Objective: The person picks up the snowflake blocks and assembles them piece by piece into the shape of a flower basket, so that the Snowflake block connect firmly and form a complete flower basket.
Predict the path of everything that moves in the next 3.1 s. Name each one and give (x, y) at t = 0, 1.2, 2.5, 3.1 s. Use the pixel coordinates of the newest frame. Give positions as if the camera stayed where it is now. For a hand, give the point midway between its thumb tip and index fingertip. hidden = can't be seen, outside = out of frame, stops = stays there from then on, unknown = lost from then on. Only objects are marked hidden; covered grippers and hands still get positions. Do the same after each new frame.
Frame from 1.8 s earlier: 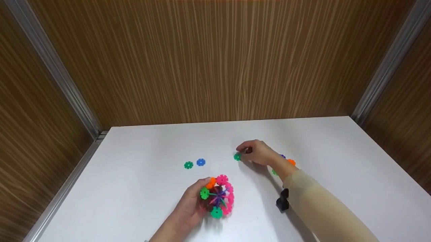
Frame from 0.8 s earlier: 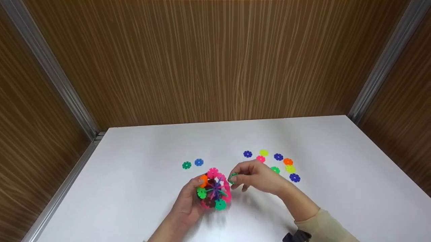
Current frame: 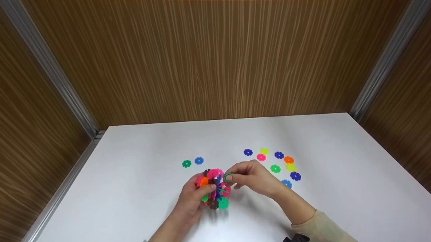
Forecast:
right hand: (230, 176) (229, 172) (243, 156) (262, 154)

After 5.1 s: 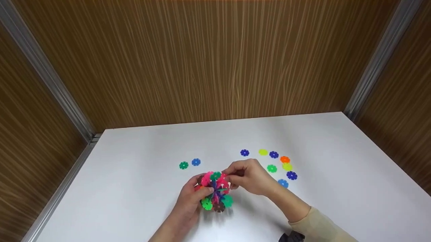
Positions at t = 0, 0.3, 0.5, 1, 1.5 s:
multicolored snowflake block basket: (215, 192) (221, 192) stops
right hand: (227, 176) (227, 171) (228, 171) (269, 160) (274, 165)

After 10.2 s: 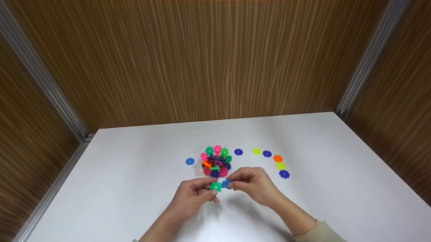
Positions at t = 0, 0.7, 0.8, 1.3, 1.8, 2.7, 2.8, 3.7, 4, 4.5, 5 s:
dark green snowflake block: (215, 188) (216, 190) (216, 190) (216, 190) (217, 191) (165, 173) (160, 173) (156, 177) (158, 176) (163, 176) (190, 182)
light blue snowflake block: (226, 184) (226, 185) (226, 186) (227, 185) (225, 188) (174, 169) (169, 170) (163, 173) (166, 172) (171, 174) (196, 179)
light blue snowflake block: (190, 161) (190, 161) (190, 161) (190, 161) (190, 161) (190, 161) (190, 162) (188, 166) (189, 172) (192, 179) (215, 189)
left hand: (222, 184) (222, 185) (222, 186) (223, 185) (224, 187) (174, 168) (168, 168) (163, 171) (166, 171) (171, 172) (198, 175)
right hand: (231, 181) (231, 183) (231, 183) (232, 182) (230, 187) (188, 172) (184, 168) (190, 166) (191, 169) (191, 179) (213, 180)

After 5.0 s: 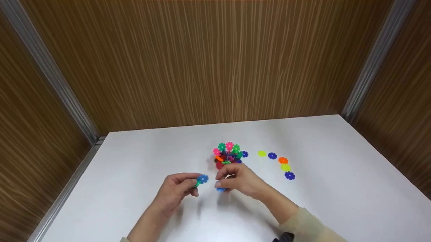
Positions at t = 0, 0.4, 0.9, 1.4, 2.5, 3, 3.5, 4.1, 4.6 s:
dark green snowflake block: (197, 182) hidden hidden hidden (219, 188) (217, 196) (216, 204) (212, 201) (212, 201)
light blue snowflake block: (203, 179) (220, 180) (221, 183) (221, 183) (223, 186) (223, 185) (220, 189) (217, 193) (217, 194)
light blue snowflake block: (221, 189) (230, 181) (228, 181) (228, 182) (231, 185) (230, 183) (226, 190) (221, 186) (221, 187)
left hand: (204, 176) (223, 180) (223, 182) (224, 181) (224, 183) (225, 183) (227, 186) (223, 183) (223, 183)
right hand: (219, 180) (232, 177) (233, 177) (233, 180) (234, 182) (234, 180) (233, 185) (291, 166) (292, 172)

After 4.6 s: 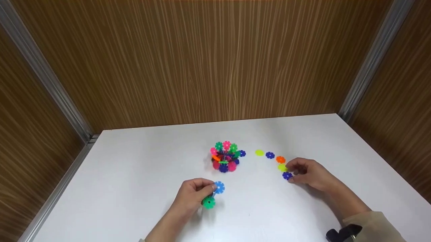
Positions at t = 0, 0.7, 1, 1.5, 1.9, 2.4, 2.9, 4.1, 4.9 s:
dark green snowflake block: (209, 202) (211, 205) (214, 209) (214, 210) (216, 211) (214, 209) (214, 209) (214, 214) (216, 225)
light blue snowflake block: (214, 194) (216, 196) (217, 200) (218, 201) (217, 203) (215, 201) (215, 200) (216, 205) (218, 215)
light blue snowflake block: (219, 188) (221, 189) (221, 191) (222, 194) (221, 197) (217, 193) (217, 193) (219, 198) (221, 209)
dark blue snowflake block: (288, 175) (253, 181) (230, 187) (228, 190) (226, 192) (223, 186) (223, 186) (225, 190) (227, 200)
yellow snowflake block: (283, 167) (283, 167) (283, 167) (283, 167) (283, 167) (279, 166) (275, 171) (234, 187) (235, 197)
left hand: (220, 184) (222, 186) (223, 187) (224, 190) (223, 188) (222, 183) (222, 183) (226, 188) (230, 198)
right hand: (289, 172) (255, 181) (235, 184) (232, 188) (237, 184) (282, 162) (274, 170) (236, 183) (236, 191)

